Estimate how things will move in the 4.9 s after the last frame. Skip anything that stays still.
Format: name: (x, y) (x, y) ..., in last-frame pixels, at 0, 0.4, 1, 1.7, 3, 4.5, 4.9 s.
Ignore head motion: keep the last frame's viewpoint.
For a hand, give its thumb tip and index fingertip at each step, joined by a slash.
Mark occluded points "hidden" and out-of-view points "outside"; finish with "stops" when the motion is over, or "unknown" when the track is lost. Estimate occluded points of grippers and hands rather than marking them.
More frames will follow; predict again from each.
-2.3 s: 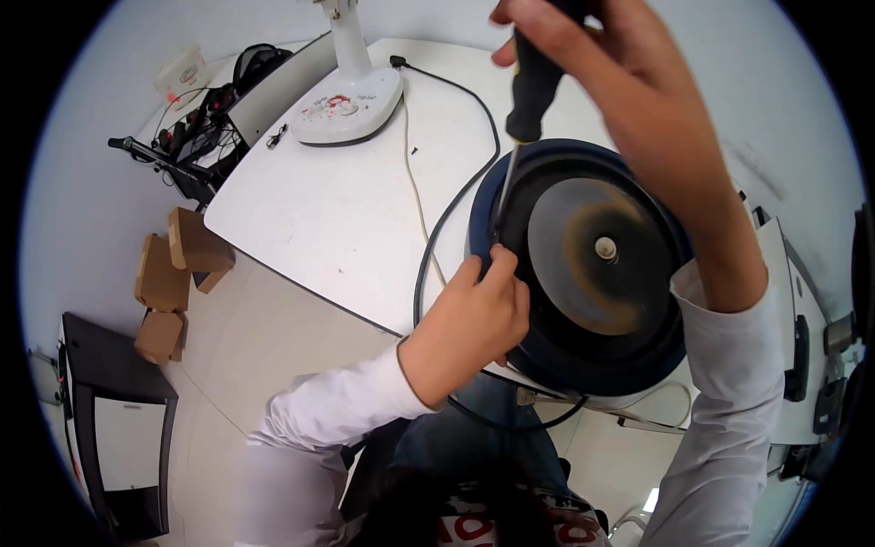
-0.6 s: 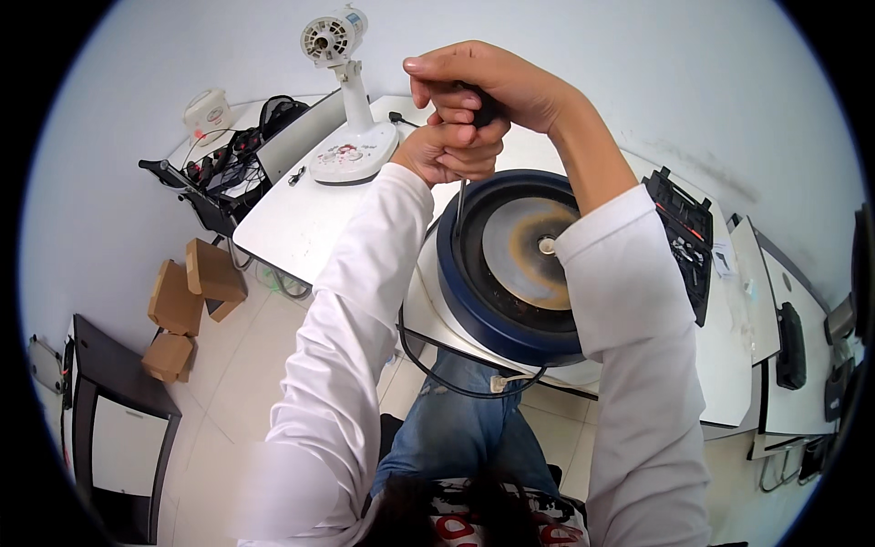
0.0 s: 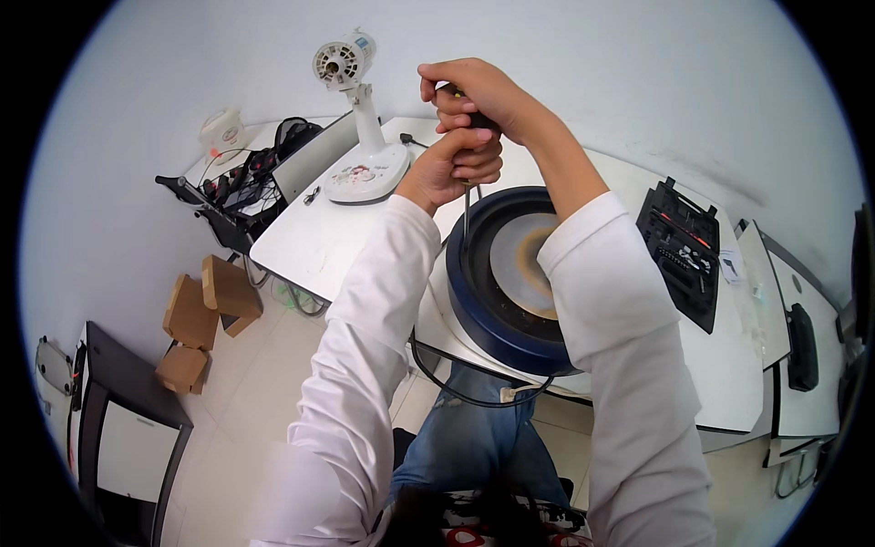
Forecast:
black and yellow screwdriver: (481, 123) (465, 139) (487, 139) (463, 148) (485, 160) (489, 149) (468, 150)
left hand: (486, 132)/(463, 151) (489, 139)/(484, 159) (512, 140)/(502, 161) (489, 171)/(450, 182) (504, 188)/(482, 186) (477, 218)/(481, 220) (469, 230)/(474, 229)
right hand: (422, 70)/(427, 101) (437, 65)/(433, 92) (483, 66)/(474, 91) (427, 85)/(445, 115) (447, 129)/(470, 147) (468, 125)/(483, 108) (427, 121)/(469, 101)

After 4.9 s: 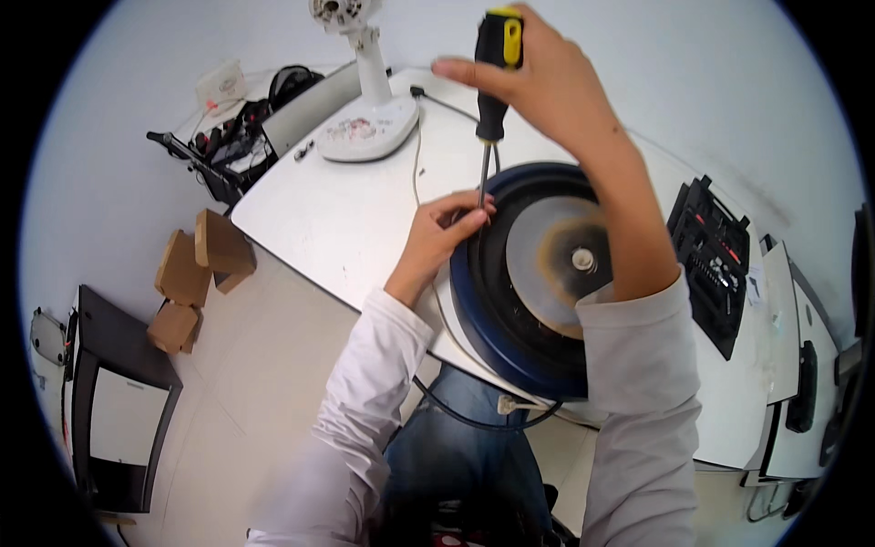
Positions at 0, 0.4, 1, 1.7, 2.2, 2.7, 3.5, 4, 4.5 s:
black and yellow screwdriver: (492, 109) (484, 127) (491, 125) (493, 131) (501, 137) (498, 150) (497, 175) (495, 184) (500, 191)
right hand: (440, 65)/(499, 47) (520, 52)/outside (478, 65)/(495, 8) (510, 49)/(497, 9) (514, 55)/(502, 11) (474, 58)/(521, 22) (489, 95)/(514, 54) (494, 93)/(518, 51) (513, 62)/(549, 24)

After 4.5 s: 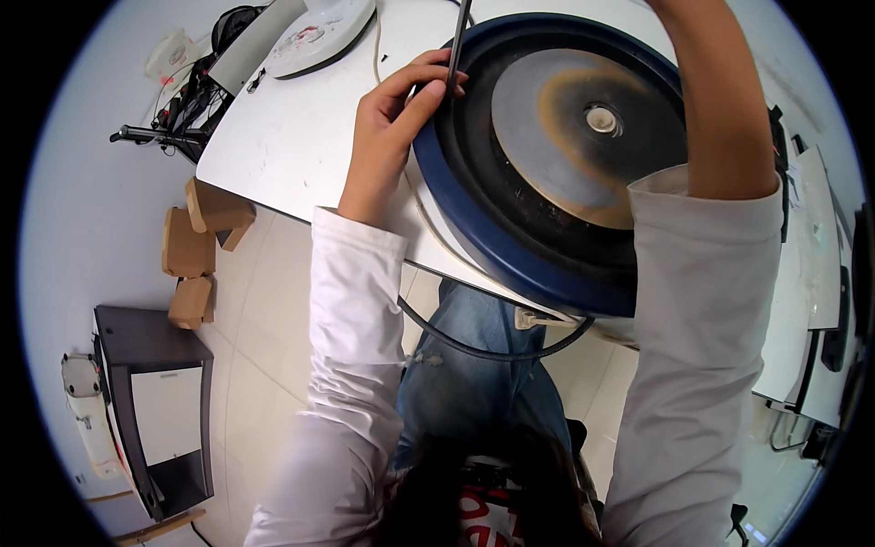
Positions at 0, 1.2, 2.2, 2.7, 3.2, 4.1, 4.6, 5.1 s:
black and yellow screwdriver: (459, 30) outside outside outside outside outside outside outside
left hand: (439, 86)/(455, 74) (436, 85)/(457, 81) (468, 96)/(471, 92) (464, 94)/(476, 82) (466, 93)/(476, 80) (457, 93)/(470, 87) stops

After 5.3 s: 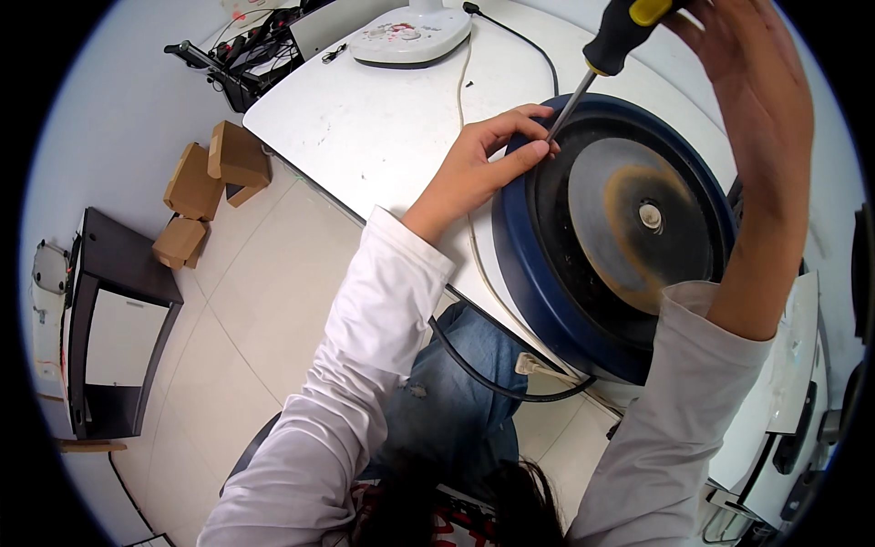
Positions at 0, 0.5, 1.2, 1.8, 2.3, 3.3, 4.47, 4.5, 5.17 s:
black and yellow screwdriver: (612, 44) (627, 55) (620, 48) (611, 46) (610, 51) (747, 137) (726, 99) (724, 98) (752, 143)
left hand: (545, 150)/(552, 149) (543, 151)/(553, 145) (544, 148)/(552, 141) (541, 146)/(551, 145) (536, 150)/(547, 146) (527, 139)/(540, 163) stops

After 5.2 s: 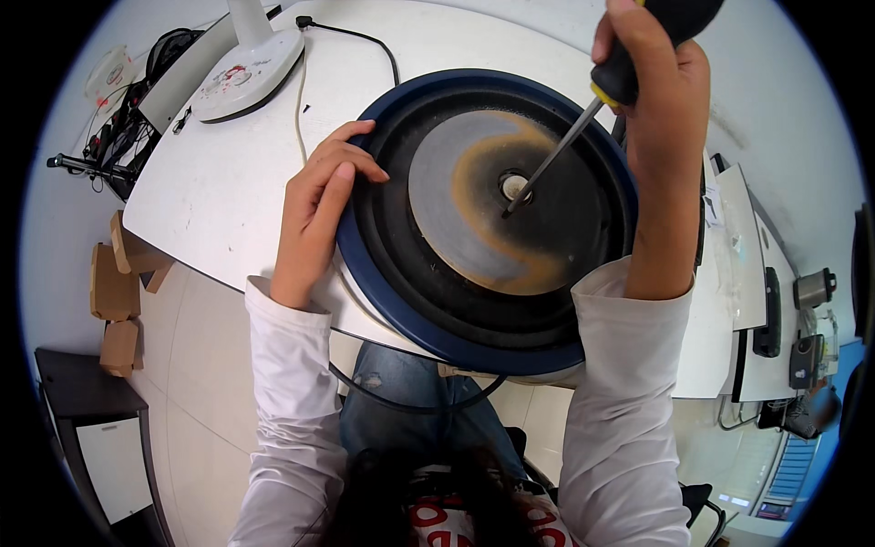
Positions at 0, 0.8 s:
black and yellow screwdriver: (615, 79) (591, 95)
right hand: outside/(609, 51) (562, 15)/(570, 73)

